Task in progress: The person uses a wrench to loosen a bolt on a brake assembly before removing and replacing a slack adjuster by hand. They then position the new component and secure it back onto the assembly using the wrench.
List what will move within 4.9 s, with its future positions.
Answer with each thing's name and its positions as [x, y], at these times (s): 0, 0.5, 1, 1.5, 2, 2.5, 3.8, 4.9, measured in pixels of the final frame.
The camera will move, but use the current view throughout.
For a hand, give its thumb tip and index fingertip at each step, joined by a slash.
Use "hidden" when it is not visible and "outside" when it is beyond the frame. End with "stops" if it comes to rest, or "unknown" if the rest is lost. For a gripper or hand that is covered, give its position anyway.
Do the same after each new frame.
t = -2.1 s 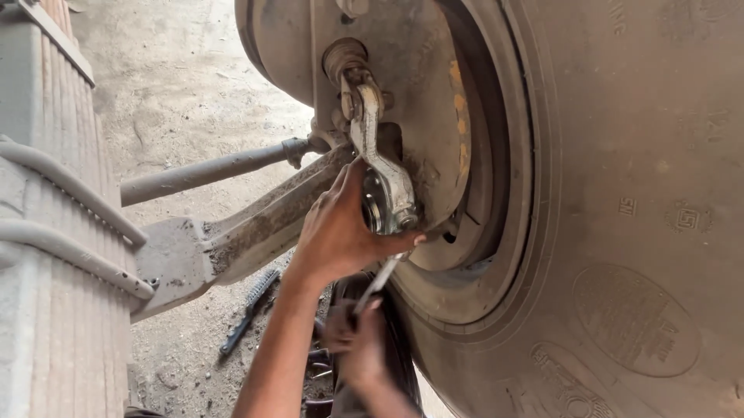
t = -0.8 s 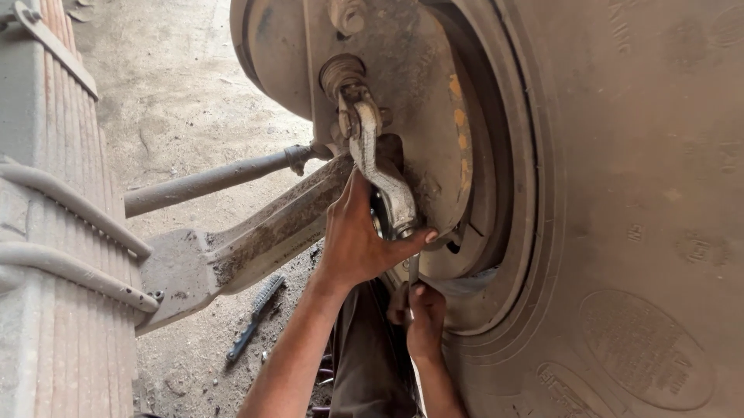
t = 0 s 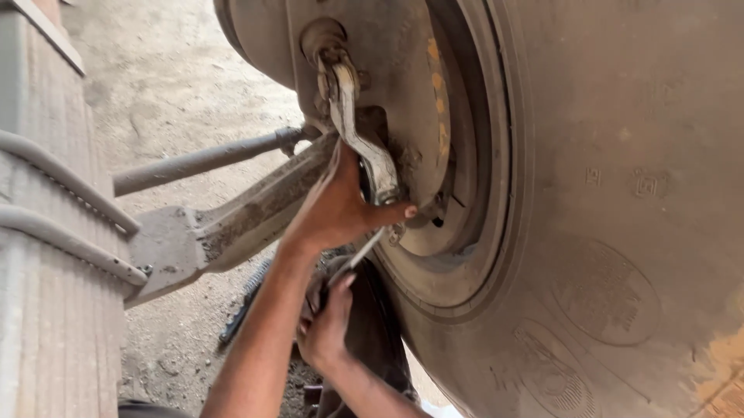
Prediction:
silver wrench: [362, 254] [364, 265] [401, 257] [404, 250] [407, 251] [355, 255] [393, 266] [395, 262]
left hand: [414, 214]/[344, 127] [411, 225]/[345, 125] [403, 223]/[341, 130] [426, 222]/[345, 132] [421, 220]/[353, 120] [421, 229]/[352, 132] [422, 219]/[355, 136] [420, 213]/[355, 160]
right hand: [357, 277]/[323, 304] [359, 288]/[322, 312] [407, 265]/[395, 300] [415, 252]/[403, 282] [408, 260]/[407, 289] [345, 275]/[289, 281] [382, 277]/[382, 295] [379, 267]/[387, 288]

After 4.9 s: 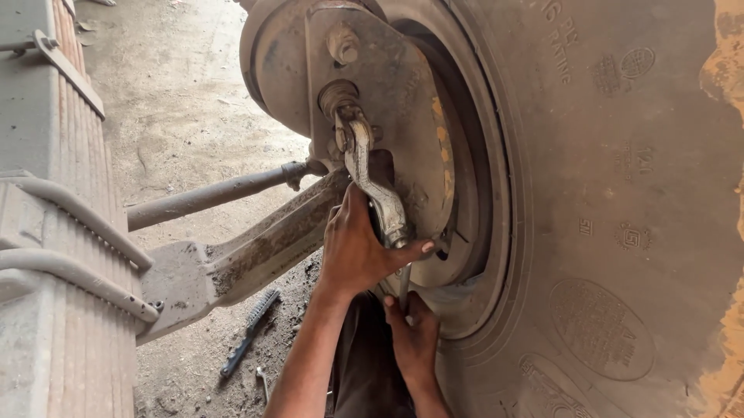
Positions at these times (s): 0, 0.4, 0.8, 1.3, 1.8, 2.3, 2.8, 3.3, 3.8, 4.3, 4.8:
silver wrench: [403, 290] [394, 289] [398, 289] [393, 289] [364, 292] [378, 293] [389, 293] [398, 302] [387, 296] [381, 299] [384, 294]
left hand: [431, 246]/[370, 195] [429, 246]/[370, 190] [426, 243]/[369, 194] [425, 241]/[371, 191] [428, 245]/[356, 172] [425, 243]/[356, 172] [422, 244]/[362, 174] [421, 238]/[373, 175] [416, 227]/[374, 171] [421, 230]/[364, 177] [413, 228]/[405, 156]
right hand: [388, 295]/[395, 316] [379, 297]/[378, 322] [394, 296]/[385, 319] [382, 295]/[390, 326] [327, 308]/[324, 322] [378, 312]/[359, 343] [394, 301]/[383, 328] [404, 300]/[396, 328] [389, 302]/[379, 330] stops

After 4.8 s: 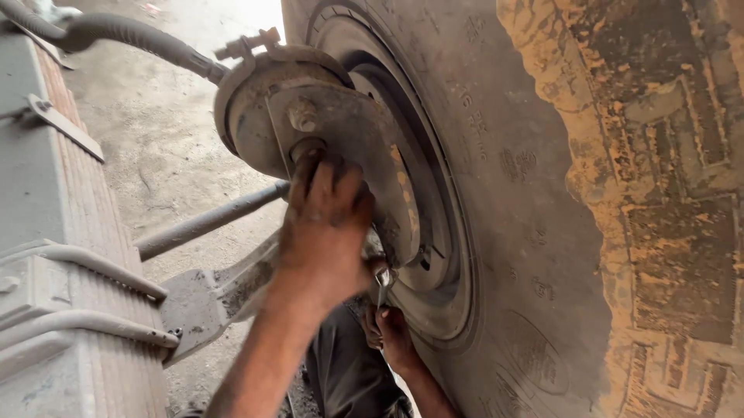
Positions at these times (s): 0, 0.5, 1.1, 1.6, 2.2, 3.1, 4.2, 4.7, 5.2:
silver wrench: [380, 300] [390, 298] [394, 294] [386, 296] [365, 310] [398, 298] [372, 306] [385, 304] [398, 301]
left hand: [384, 265]/[368, 209] [382, 266]/[374, 192] [395, 267]/[356, 207] [395, 266]/[364, 207] [404, 275]/[350, 205] [419, 281]/[345, 204] [419, 280]/[348, 208] [416, 279]/[346, 200] [420, 279]/[341, 197]
right hand: [383, 309]/[382, 332] [392, 305]/[395, 330] [394, 299]/[394, 322] [393, 297]/[382, 322] [369, 318]/[345, 351] [402, 303]/[406, 329] [350, 326]/[351, 340] [362, 325]/[368, 339] [386, 308]/[390, 322]

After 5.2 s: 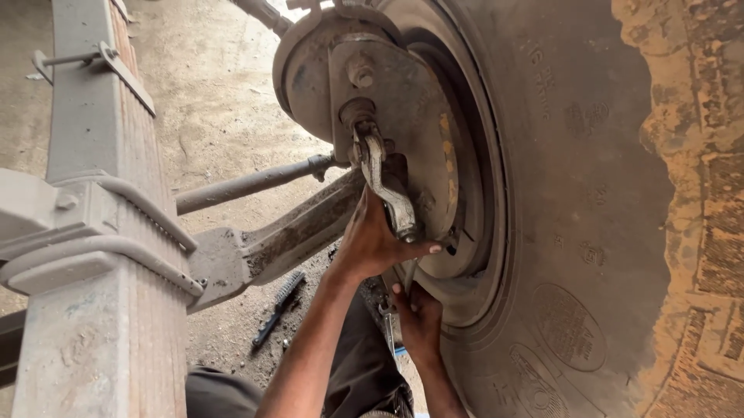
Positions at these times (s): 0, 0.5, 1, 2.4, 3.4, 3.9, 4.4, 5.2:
silver wrench: [408, 282] [412, 282] [408, 282] [429, 277] [421, 275] [409, 284] [379, 287] [407, 270]
left hand: [439, 253]/[371, 161] [442, 249]/[378, 162] [443, 252]/[378, 159] [444, 246]/[382, 165] [433, 234]/[393, 166] [421, 222]/[398, 184] [423, 226]/[405, 179] [437, 242]/[389, 160]
right hand: [395, 287]/[396, 303] [386, 299]/[387, 314] [383, 295]/[391, 316] [408, 283]/[412, 306] [409, 276]/[412, 299] [406, 282]/[415, 309] [365, 300]/[348, 295] [412, 277]/[406, 304]

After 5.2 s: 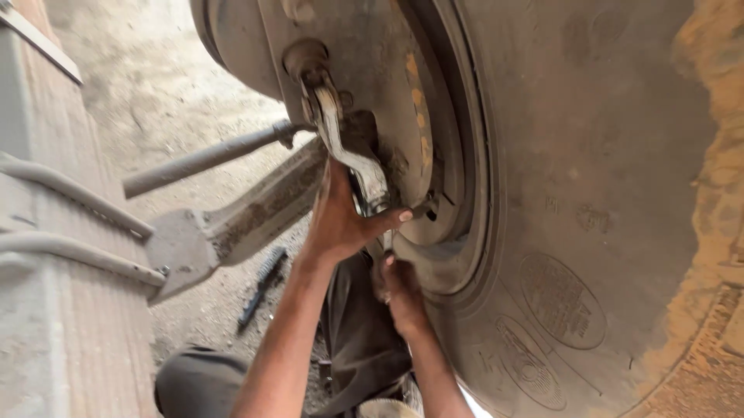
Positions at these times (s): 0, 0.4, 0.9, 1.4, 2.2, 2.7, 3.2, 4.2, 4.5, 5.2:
silver wrench: [387, 250] [375, 252] [371, 260] [349, 247] [371, 257] [371, 260] [356, 259] [395, 248] [386, 253] [381, 254]
left hand: [411, 219]/[346, 130] [402, 200]/[354, 138] [399, 201]/[356, 141] [407, 209]/[338, 129] [405, 202]/[349, 134] [407, 206]/[352, 131] [412, 213]/[341, 132] [409, 202]/[343, 138] [412, 209]/[338, 142] [412, 215]/[346, 128]
right hand: [392, 257]/[391, 285] [379, 257]/[373, 281] [375, 261]/[367, 282] [350, 259]/[320, 270] [375, 262]/[367, 287] [384, 261]/[368, 286] [364, 280]/[338, 278] [385, 259]/[386, 280] [393, 264]/[385, 288] [386, 268]/[369, 278]

